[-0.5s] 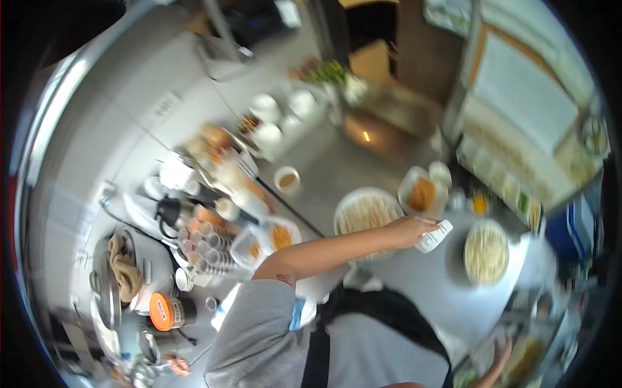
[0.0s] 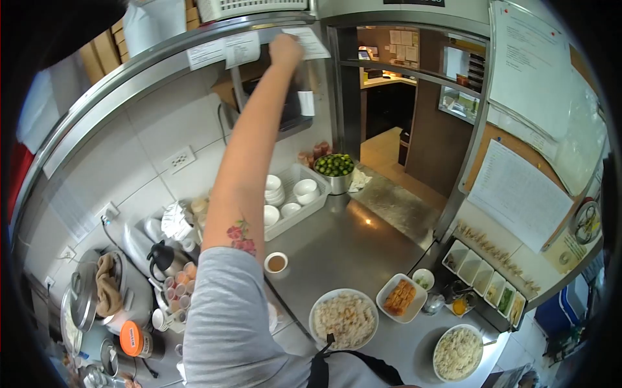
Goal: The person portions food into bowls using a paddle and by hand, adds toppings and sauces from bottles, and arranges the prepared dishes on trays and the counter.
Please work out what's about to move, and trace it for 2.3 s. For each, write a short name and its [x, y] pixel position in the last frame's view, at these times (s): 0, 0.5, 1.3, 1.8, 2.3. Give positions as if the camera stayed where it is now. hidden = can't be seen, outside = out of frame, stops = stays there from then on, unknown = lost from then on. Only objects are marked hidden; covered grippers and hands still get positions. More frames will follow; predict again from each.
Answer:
blue disposable glove: hidden hidden [271, 376] outside [233, 382]

